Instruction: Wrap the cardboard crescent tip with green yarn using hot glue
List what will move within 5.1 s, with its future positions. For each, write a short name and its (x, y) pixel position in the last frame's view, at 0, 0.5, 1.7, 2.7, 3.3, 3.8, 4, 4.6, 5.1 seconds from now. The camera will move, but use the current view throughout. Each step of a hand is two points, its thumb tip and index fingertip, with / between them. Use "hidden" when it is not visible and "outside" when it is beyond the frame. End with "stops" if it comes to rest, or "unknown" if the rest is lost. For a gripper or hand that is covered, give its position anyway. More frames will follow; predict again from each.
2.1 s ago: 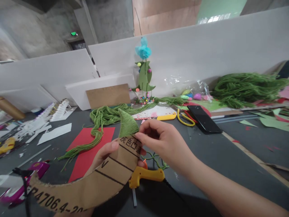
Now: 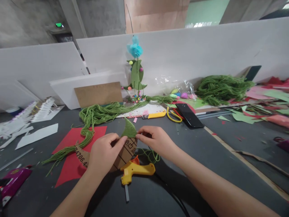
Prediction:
cardboard crescent with green-wrapped tip: (121, 157) (110, 149) stops
yellow hot glue gun: (135, 170) (135, 170) (139, 135) (137, 138) stops
single strand of green yarn: (151, 156) (134, 153) stops
left hand: (125, 137)/(119, 147) (113, 130)/(110, 139) (112, 128)/(110, 136) stops
right hand: (138, 135)/(138, 140) (141, 138)/(137, 135) (132, 138)/(141, 145) (131, 140)/(140, 147) (132, 139)/(141, 148) stops

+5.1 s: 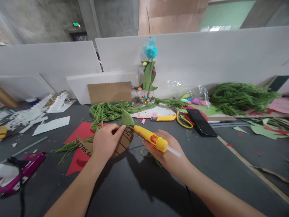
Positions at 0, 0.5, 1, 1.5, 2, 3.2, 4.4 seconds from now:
cardboard crescent with green-wrapped tip: (122, 145) (121, 144) (116, 140) (130, 148) (133, 151) (132, 160) (151, 153)
yellow hot glue gun: (152, 139) (153, 137) (132, 171) (137, 178) stops
single strand of green yarn: (147, 153) (147, 153) (147, 153) (148, 153) (163, 157) (163, 158) (175, 164)
left hand: (124, 126)/(120, 135) (123, 125)/(120, 133) (118, 123)/(114, 132) (132, 132)/(124, 141) (134, 134)/(128, 143) (136, 138)/(124, 146) (143, 146)/(146, 139)
right hand: (145, 140)/(155, 150) (147, 138)/(154, 147) (136, 179)/(136, 169) (143, 142)/(144, 133) (152, 134)/(150, 136) (148, 139)/(144, 140) (160, 131)/(160, 130)

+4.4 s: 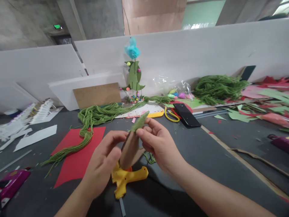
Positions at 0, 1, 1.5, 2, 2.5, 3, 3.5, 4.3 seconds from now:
cardboard crescent with green-wrapped tip: (130, 151) (138, 153) (140, 157) (134, 168) (134, 165) (139, 162) (119, 151) (122, 177)
single strand of green yarn: (150, 158) (159, 165) (171, 176) (168, 186) (166, 190) (169, 191) (157, 164) (165, 173)
left hand: (121, 145)/(127, 138) (123, 141)/(123, 144) (124, 135)/(124, 140) (122, 135)/(118, 145) (122, 135)/(121, 140) (127, 139)/(127, 142) (109, 128)/(104, 129) (122, 137)/(117, 140)
right hand: (136, 129)/(139, 127) (138, 134)/(140, 136) (137, 134)/(138, 138) (134, 137)/(135, 143) (134, 137)/(135, 143) (135, 139)/(137, 144) (138, 136)/(139, 142) (128, 146)/(129, 144)

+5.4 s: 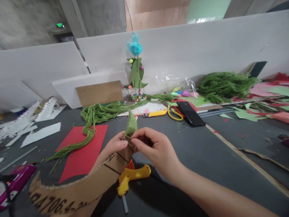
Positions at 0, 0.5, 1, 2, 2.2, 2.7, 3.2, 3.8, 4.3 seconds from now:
cardboard crescent with green-wrapped tip: (105, 177) (103, 172) (102, 171) (122, 128) (123, 147) (121, 157) (121, 159) (118, 164) (118, 160)
single strand of green yarn: (130, 139) (166, 171) (165, 167) (162, 158) (164, 169) (164, 171) (134, 139) (160, 168) (159, 166)
left hand: (129, 140)/(136, 136) (123, 136)/(134, 138) (122, 136)/(136, 137) (135, 143)/(131, 137) (127, 134)/(122, 129) (127, 134)/(124, 145) (129, 136)/(121, 145) (127, 135)/(123, 144) (127, 135)/(120, 144)
right hand: (133, 140)/(132, 142) (137, 135)/(141, 139) (140, 134)/(144, 137) (145, 121)/(147, 125) (137, 132)/(140, 136) (136, 136)/(138, 140) (135, 137)/(138, 143) (134, 137)/(134, 142) (138, 136)/(137, 137)

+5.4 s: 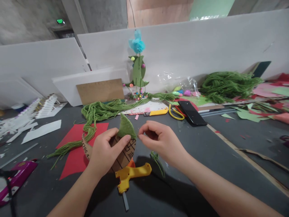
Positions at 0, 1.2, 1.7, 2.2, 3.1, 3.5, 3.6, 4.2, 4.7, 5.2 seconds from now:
cardboard crescent with green-wrapped tip: (120, 158) (125, 161) (140, 146) (143, 148) (144, 145) (134, 132) (133, 131) (144, 130) (136, 132) (136, 138)
yellow hot glue gun: (129, 174) (129, 174) (129, 174) (129, 174) (129, 174) (129, 174) (129, 174) (124, 171) (136, 162) (142, 154)
single strand of green yarn: (157, 163) (166, 174) (165, 165) (164, 168) (160, 159) (146, 126) (145, 127) (164, 135) stops
left hand: (128, 134)/(125, 141) (124, 137)/(133, 141) (131, 144)/(134, 129) (129, 136)/(126, 127) (132, 134)/(131, 138) (121, 126)/(119, 129) (120, 125)/(117, 129) (125, 124)/(124, 126) (118, 127)/(119, 126) (122, 132)/(122, 133)
right hand: (142, 136)/(141, 139) (134, 150)/(140, 137) (141, 132)/(143, 124) (144, 130)/(146, 123) (142, 133)/(141, 130) (150, 128)/(148, 129) (152, 129)/(148, 128) (135, 181)/(130, 167) (140, 172)/(140, 161) unknown

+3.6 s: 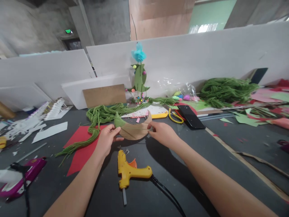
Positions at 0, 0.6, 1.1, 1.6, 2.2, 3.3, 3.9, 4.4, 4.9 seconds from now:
cardboard crescent with green-wrapped tip: (134, 132) (144, 131) (137, 133) (137, 138) (141, 131) (138, 131) (138, 130) (137, 131) (128, 129)
yellow hot glue gun: (130, 172) (125, 169) (136, 158) (141, 151) (146, 144) (145, 145) (145, 144) (146, 140) (130, 166)
single strand of green yarn: (145, 128) (162, 136) stops
left hand: (123, 127)/(120, 130) (127, 126)/(126, 127) (121, 128)/(122, 127) (125, 133)/(125, 134) (122, 132)/(122, 133) (123, 132)/(123, 133) (122, 132)/(122, 134) (122, 132)/(120, 135) (116, 127)/(114, 131)
right hand: (151, 131)/(148, 130) (135, 177)/(131, 165) (140, 167)/(140, 158) unknown

